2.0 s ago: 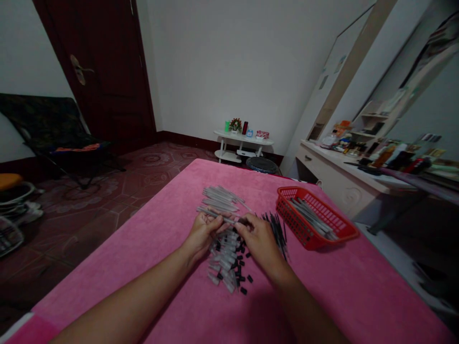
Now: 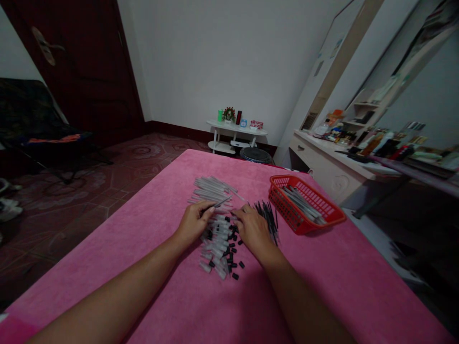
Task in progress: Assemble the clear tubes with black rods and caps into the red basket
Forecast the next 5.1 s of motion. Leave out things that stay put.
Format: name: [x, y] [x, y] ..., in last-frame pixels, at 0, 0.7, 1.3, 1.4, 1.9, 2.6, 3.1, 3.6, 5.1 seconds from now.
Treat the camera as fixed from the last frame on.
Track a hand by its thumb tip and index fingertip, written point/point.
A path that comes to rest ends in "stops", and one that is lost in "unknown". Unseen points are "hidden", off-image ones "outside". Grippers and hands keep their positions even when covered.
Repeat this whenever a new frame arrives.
clear tube pen: [214, 205] [218, 211] [222, 214] [222, 214] [224, 216] [300, 183] [306, 199] hidden hidden
clear pen cap: hidden [241, 204] [234, 211] [233, 211] [233, 216] hidden hidden hidden hidden
left hand: [216, 210]/[222, 207] [218, 214]/[225, 211] [222, 215]/[222, 223] [221, 216]/[220, 225] [219, 217]/[219, 216] [213, 208]/[217, 201] [211, 213]/[215, 213] [208, 214]/[212, 213] [204, 198]/[208, 196]
right hand: [238, 220]/[233, 215] [248, 207]/[244, 205] [241, 211]/[235, 211] [240, 211]/[234, 213] [238, 212]/[233, 217] [316, 189]/[314, 189] [314, 196]/[316, 197] [255, 221]/[250, 221] [229, 227]/[226, 229]

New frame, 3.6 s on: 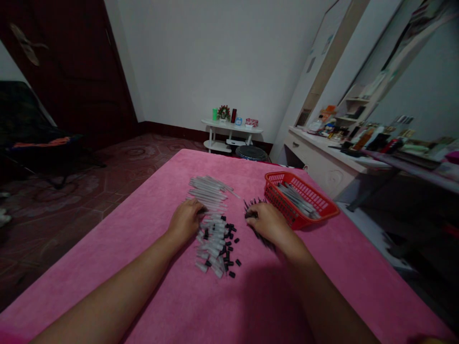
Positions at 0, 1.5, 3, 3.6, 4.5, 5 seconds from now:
left hand: [204, 214]/[207, 213] [198, 198]/[202, 195] [197, 197]/[200, 196] [199, 198]/[200, 200] stops
right hand: [250, 219]/[246, 218] [224, 225]/[221, 228] [236, 228]/[234, 228] [231, 226]/[228, 224] [235, 239]/[230, 240] [226, 224]/[226, 223]

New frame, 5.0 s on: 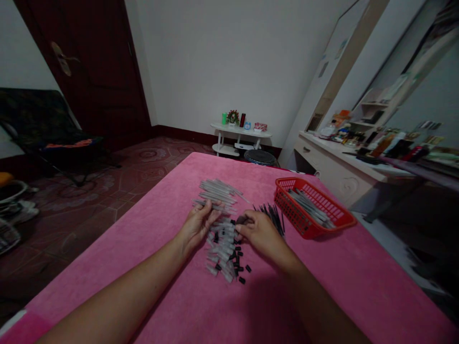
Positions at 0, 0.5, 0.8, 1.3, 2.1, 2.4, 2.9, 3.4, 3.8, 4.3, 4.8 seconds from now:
clear tube pen: [211, 208] [213, 209] [214, 211] [214, 211] [217, 210] [216, 211] [216, 210] [217, 211] [217, 211] [210, 197] [215, 204]
left hand: [212, 201]/[215, 204] [217, 203]/[219, 205] [218, 203]/[217, 205] [222, 204]/[218, 206] [224, 208]/[216, 205] [223, 208]/[217, 206] [223, 207]/[217, 205] [223, 208]/[218, 205] [222, 208]/[218, 205] [213, 198]/[216, 195] [216, 204]/[220, 208]
right hand: [237, 228]/[237, 228] [234, 218]/[236, 219] [234, 220]/[233, 217] [234, 222]/[237, 219] [237, 215]/[237, 224] [235, 217]/[237, 224] [236, 216]/[236, 226] [235, 217]/[235, 230] [235, 218]/[235, 227] [242, 229]/[241, 228] [256, 224]/[253, 223]

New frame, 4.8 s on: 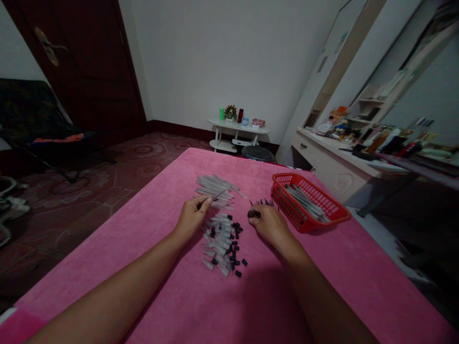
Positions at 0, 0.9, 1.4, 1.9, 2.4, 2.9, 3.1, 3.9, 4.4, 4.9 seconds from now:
clear tube pen: [212, 199] [213, 204] [213, 204] [214, 205] [218, 209] [222, 210] [224, 212] [231, 211] [308, 194] hidden
clear pen cap: hidden hidden hidden [234, 223] [243, 203] [239, 207] [237, 210] [240, 211] hidden hidden
left hand: [212, 200]/[216, 203] [217, 204]/[219, 209] [217, 205]/[219, 211] [217, 205]/[218, 214] [220, 209]/[224, 212] [222, 211]/[227, 213] [224, 214]/[227, 216] [225, 213]/[229, 206] [210, 207]/[214, 206] [210, 210]/[214, 208]
right hand: [253, 219]/[249, 218] [238, 220]/[231, 213] [232, 225]/[224, 222] [233, 226]/[229, 222] [250, 207]/[245, 202] [250, 208]/[243, 205] [246, 211]/[241, 209] [248, 210]/[244, 214] [327, 194]/[330, 197] [283, 195]/[280, 193]

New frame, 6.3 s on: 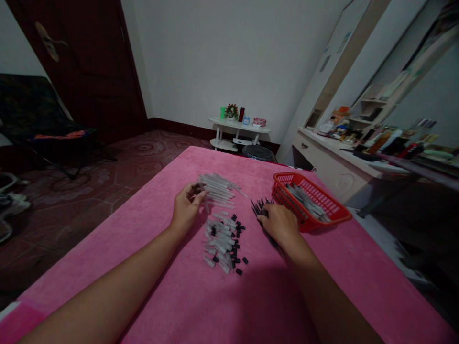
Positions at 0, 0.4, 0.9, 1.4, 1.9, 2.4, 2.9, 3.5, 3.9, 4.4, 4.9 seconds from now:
clear tube pen: [199, 190] [199, 191] [205, 195] [209, 198] [213, 199] [211, 195] [213, 200] [215, 202] [216, 203] stops
thin black rod: hidden [256, 212] [240, 214] [233, 212] [229, 202] hidden hidden hidden hidden hidden hidden
left hand: [206, 193]/[205, 188] [204, 190]/[200, 191] [204, 189]/[201, 191] [210, 192]/[206, 192] [212, 194]/[214, 196] [202, 193]/[204, 192] [213, 196]/[212, 198] [217, 197]/[215, 198] [219, 199]/[215, 198] stops
right hand: [258, 215]/[260, 214] [265, 221]/[265, 221] [248, 220]/[242, 219] [247, 220]/[240, 219] [251, 200]/[249, 196] [246, 228]/[241, 224] [243, 208]/[241, 205] [240, 211]/[238, 208] [240, 211]/[237, 209] [240, 207]/[240, 215] [242, 204]/[242, 219]

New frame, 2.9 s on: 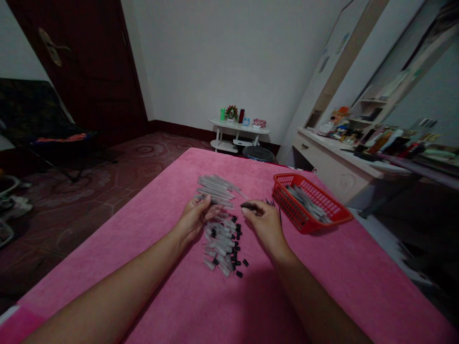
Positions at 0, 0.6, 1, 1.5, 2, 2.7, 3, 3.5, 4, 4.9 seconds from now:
left hand: [213, 197]/[212, 200] [217, 199]/[215, 200] [219, 200]/[215, 200] [221, 203]/[212, 200] [220, 203]/[213, 199] [220, 202]/[214, 200] [219, 203]/[213, 199] [220, 203]/[212, 199] [208, 192]/[209, 192] [226, 213]/[229, 209]
right hand: [243, 209]/[241, 207] [240, 212]/[238, 210] [240, 213]/[237, 210] [240, 209]/[240, 217] [242, 205]/[242, 221] [240, 209]/[241, 222] [240, 208]/[241, 218] [238, 210]/[239, 218] [232, 216]/[232, 225] [248, 211]/[243, 210]

